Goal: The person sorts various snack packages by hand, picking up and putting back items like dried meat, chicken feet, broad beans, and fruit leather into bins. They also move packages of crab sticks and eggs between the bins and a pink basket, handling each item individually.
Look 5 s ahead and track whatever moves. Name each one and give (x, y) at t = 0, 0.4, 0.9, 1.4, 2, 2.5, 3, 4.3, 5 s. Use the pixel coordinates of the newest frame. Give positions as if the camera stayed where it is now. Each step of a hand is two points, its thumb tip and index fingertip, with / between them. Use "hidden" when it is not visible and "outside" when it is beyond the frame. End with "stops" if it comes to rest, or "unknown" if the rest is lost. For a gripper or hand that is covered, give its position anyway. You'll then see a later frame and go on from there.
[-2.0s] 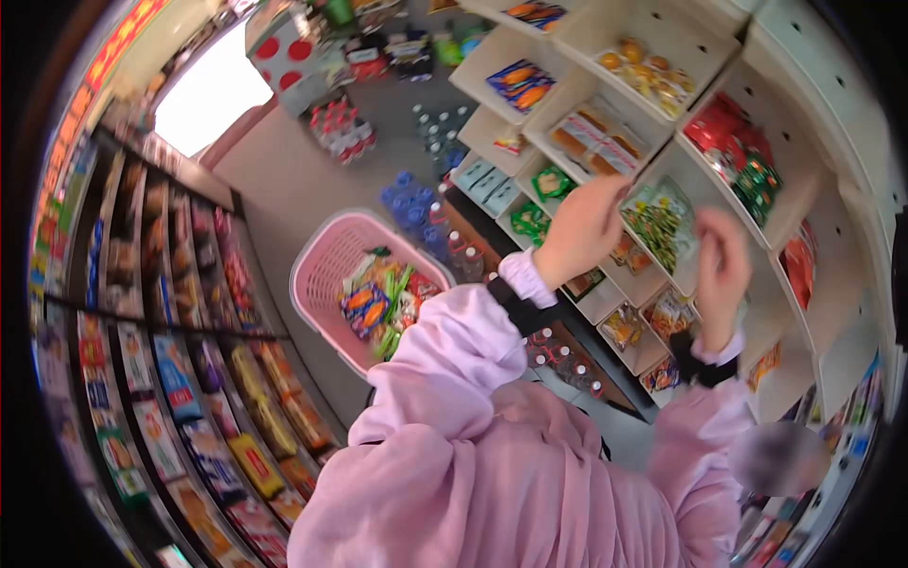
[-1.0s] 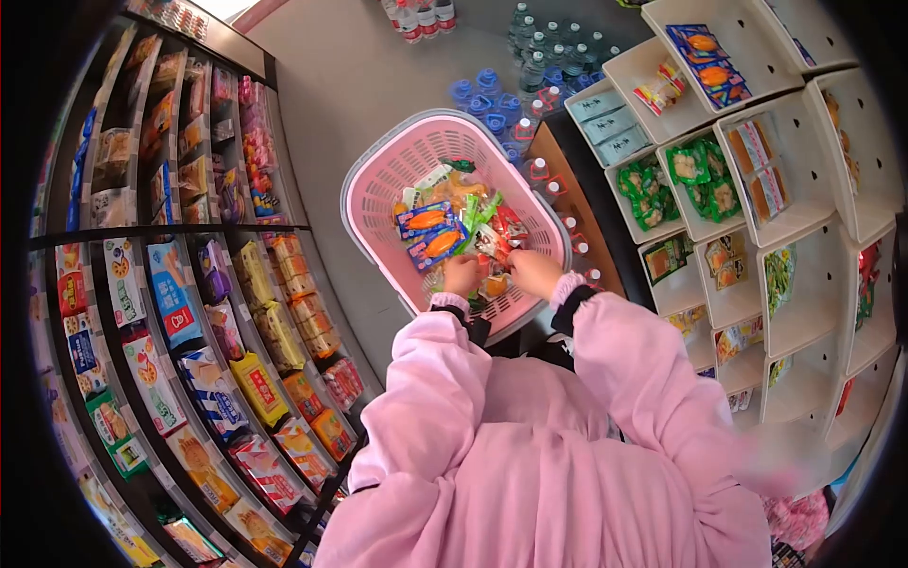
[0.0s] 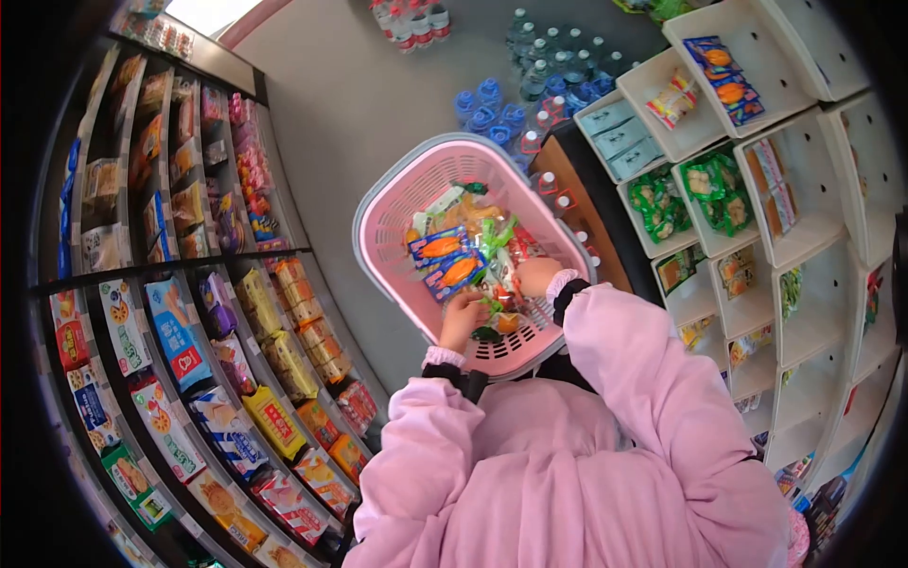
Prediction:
white and orange dried meat packet: (502, 281) (515, 274) (762, 303) hidden hidden hidden hidden hidden hidden
small wrapped egg: (506, 322) hidden hidden hidden hidden hidden hidden (497, 322) (645, 360)
left hand: (478, 302)/(481, 295) (520, 322)/(523, 312) (768, 412)/(789, 369) unknown
right hand: (524, 284)/(524, 285) (580, 329)/(577, 320) (786, 412)/(788, 399) unknown

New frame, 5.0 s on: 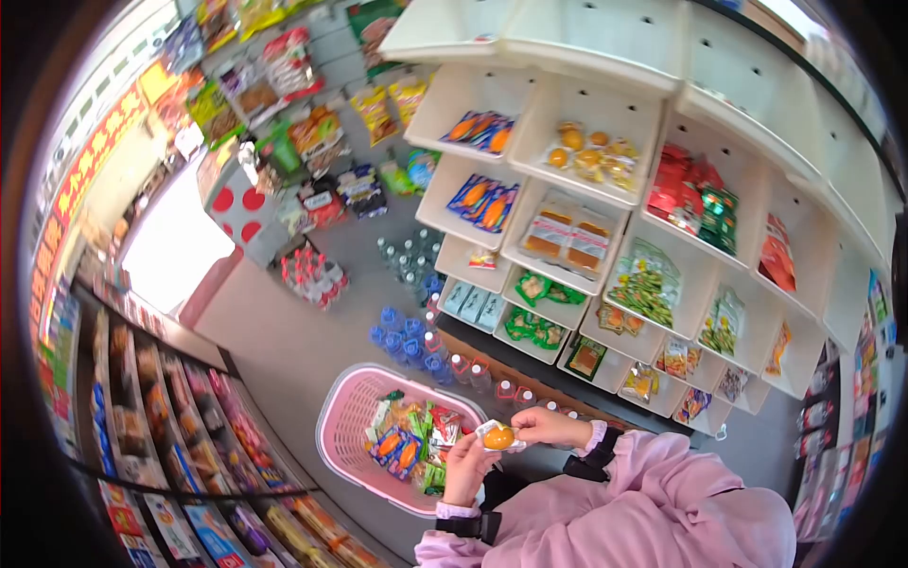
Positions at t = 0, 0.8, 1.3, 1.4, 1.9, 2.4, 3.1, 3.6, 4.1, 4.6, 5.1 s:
small wrapped egg: (497, 437) (596, 180) (594, 163) (594, 163) hidden hidden hidden hidden hidden hidden hidden
blue crab stick packet: (407, 454) (407, 454) (407, 454) (407, 454) (407, 454) (407, 454) (408, 449) (480, 411) (593, 414) (554, 348) (478, 167)
left hand: (475, 440)/(485, 432) (600, 178)/(604, 182) (593, 196)/(591, 186) (584, 227)/(584, 209) (419, 445)/(425, 440) (406, 476)/(403, 472) (414, 463)/(420, 461) (486, 424)/(484, 409) (614, 427)/(612, 408) (570, 386)/(566, 367) (474, 188)/(474, 174)
right hand: (515, 438)/(523, 441) (635, 202)/(628, 212) (630, 209)/(616, 206) (613, 235)/(600, 228) (476, 421)/(471, 419) (430, 453)/(437, 446) (414, 438)/(415, 443) (519, 443)/(511, 443) (627, 429)/(620, 429) (599, 369)/(584, 361) (513, 204)/(508, 184)

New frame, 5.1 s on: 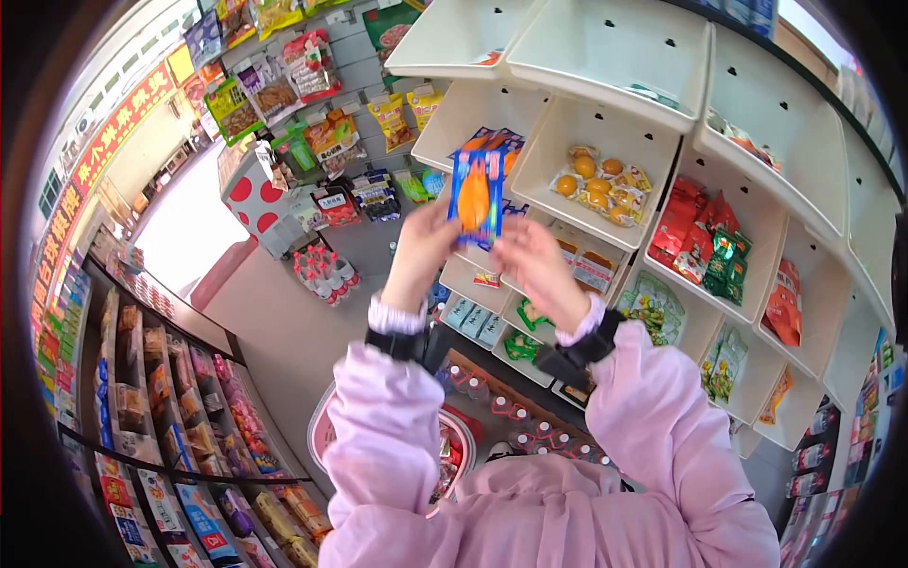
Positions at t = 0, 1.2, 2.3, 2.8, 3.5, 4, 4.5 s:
blue crab stick packet: (475, 197) (502, 159) stops
blue crab stick packet: (377, 448) (377, 448) (375, 438) (399, 420) (479, 233) (503, 236) (506, 240)
left hand: (463, 224)/(467, 208) (416, 375)/(416, 369) (381, 438)/(382, 437) (392, 433)/(392, 431) (464, 246)/(467, 240) (490, 240)/(487, 241) (401, 412)/(401, 407)
right hand: (502, 244)/(500, 221) (449, 350)/(440, 339) (421, 431)/(419, 433) (421, 422)/(422, 425) (488, 254)/(486, 254) (491, 255)/(492, 248) (449, 372)/(444, 369)

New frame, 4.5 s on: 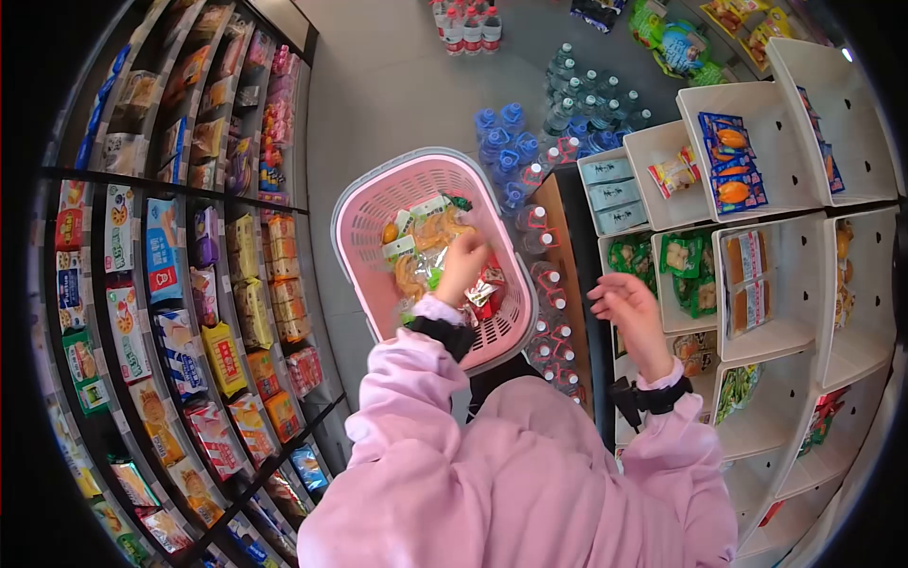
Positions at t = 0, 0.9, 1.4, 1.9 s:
clear and green chicken feet packet: (413, 270) (413, 265) (523, 303) (750, 413)
left hand: (485, 250)/(487, 242) (437, 251)/(437, 251) (504, 361)/(495, 362) (712, 487)/(725, 477)
right hand: (612, 293)/(606, 279) (553, 297)/(543, 291) (576, 356)/(565, 343) (740, 499)/(747, 491)

